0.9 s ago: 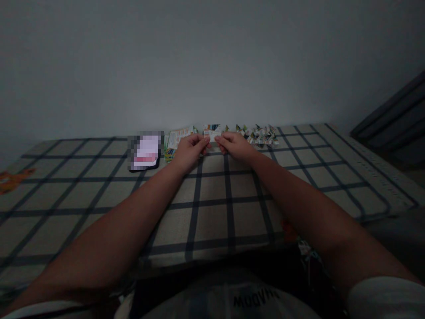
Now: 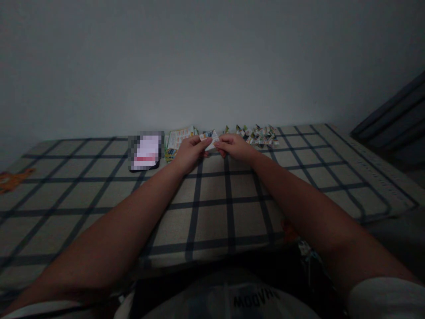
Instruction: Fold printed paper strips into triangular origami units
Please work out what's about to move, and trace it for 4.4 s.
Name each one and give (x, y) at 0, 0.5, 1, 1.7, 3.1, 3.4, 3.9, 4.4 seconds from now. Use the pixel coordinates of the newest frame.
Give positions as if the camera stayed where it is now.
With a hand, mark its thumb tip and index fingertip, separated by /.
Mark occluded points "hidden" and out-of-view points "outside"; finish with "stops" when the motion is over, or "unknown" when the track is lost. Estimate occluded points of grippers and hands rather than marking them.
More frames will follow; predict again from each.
left hand: (214, 140)/(210, 145) (212, 135)/(208, 146) (214, 139)/(208, 146) (207, 136)/(209, 132) (215, 141)/(211, 127) (215, 142)/(211, 129) (215, 141)/(212, 132) (217, 142)/(214, 141)
right hand: (212, 144)/(221, 152) (212, 144)/(221, 153) (212, 138)/(222, 148) (219, 139)/(213, 136) (214, 138)/(218, 144) (214, 138)/(217, 136) (212, 138)/(215, 136) (212, 139)/(217, 140)

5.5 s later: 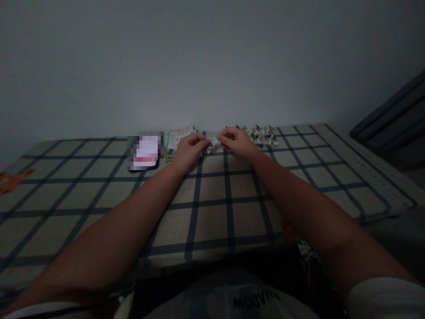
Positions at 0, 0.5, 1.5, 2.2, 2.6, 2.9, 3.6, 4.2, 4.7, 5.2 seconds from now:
small folded printed paper: (212, 144) (215, 139) (213, 136) (213, 135) (213, 135) (212, 136) (218, 152) (216, 152) (214, 140) (212, 141)
left hand: (211, 141)/(207, 144) (214, 142)/(211, 144) (212, 139)/(207, 143) (213, 139)/(207, 141) (213, 139)/(207, 141) (212, 141)/(206, 142) (221, 145)/(217, 160) (216, 144)/(209, 163) (214, 136)/(212, 151) (211, 138)/(214, 137)
right hand: (213, 136)/(220, 142) (213, 132)/(218, 139) (212, 138)/(218, 145) (213, 136)/(219, 147) (215, 135)/(224, 146) (214, 133)/(224, 147) (214, 141)/(226, 148) (213, 140)/(225, 147) (214, 134)/(219, 145) (211, 139)/(211, 139)

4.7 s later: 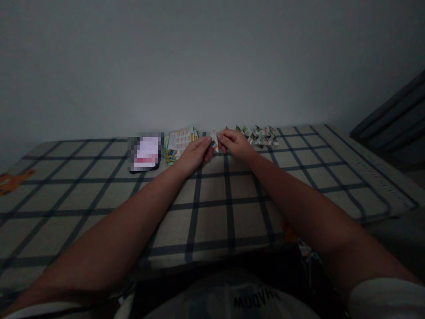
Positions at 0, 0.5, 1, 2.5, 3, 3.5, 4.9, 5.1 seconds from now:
left hand: (214, 137)/(212, 151) (211, 138)/(214, 138) (217, 145)/(216, 135) (216, 142)/(210, 129) (218, 141)/(217, 148) (220, 148)/(216, 162) (214, 146)/(206, 158) (214, 148)/(204, 158)
right hand: (214, 135)/(220, 145) (212, 140)/(212, 140) (212, 140)/(212, 138) (217, 141)/(210, 133) (214, 139)/(214, 136) (210, 141)/(223, 151) (213, 142)/(223, 150) (213, 145)/(223, 151)

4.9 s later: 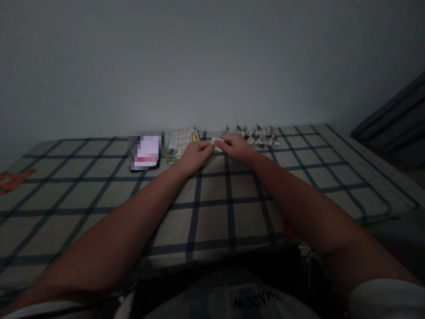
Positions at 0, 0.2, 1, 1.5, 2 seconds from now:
left hand: (215, 145)/(206, 157) (215, 147)/(205, 158) (214, 142)/(212, 156) (215, 139)/(215, 144) (213, 137)/(213, 140)
right hand: (214, 142)/(224, 149) (214, 145)/(224, 150) (213, 140)/(224, 147) (217, 140)/(221, 143) (213, 136)/(216, 139)

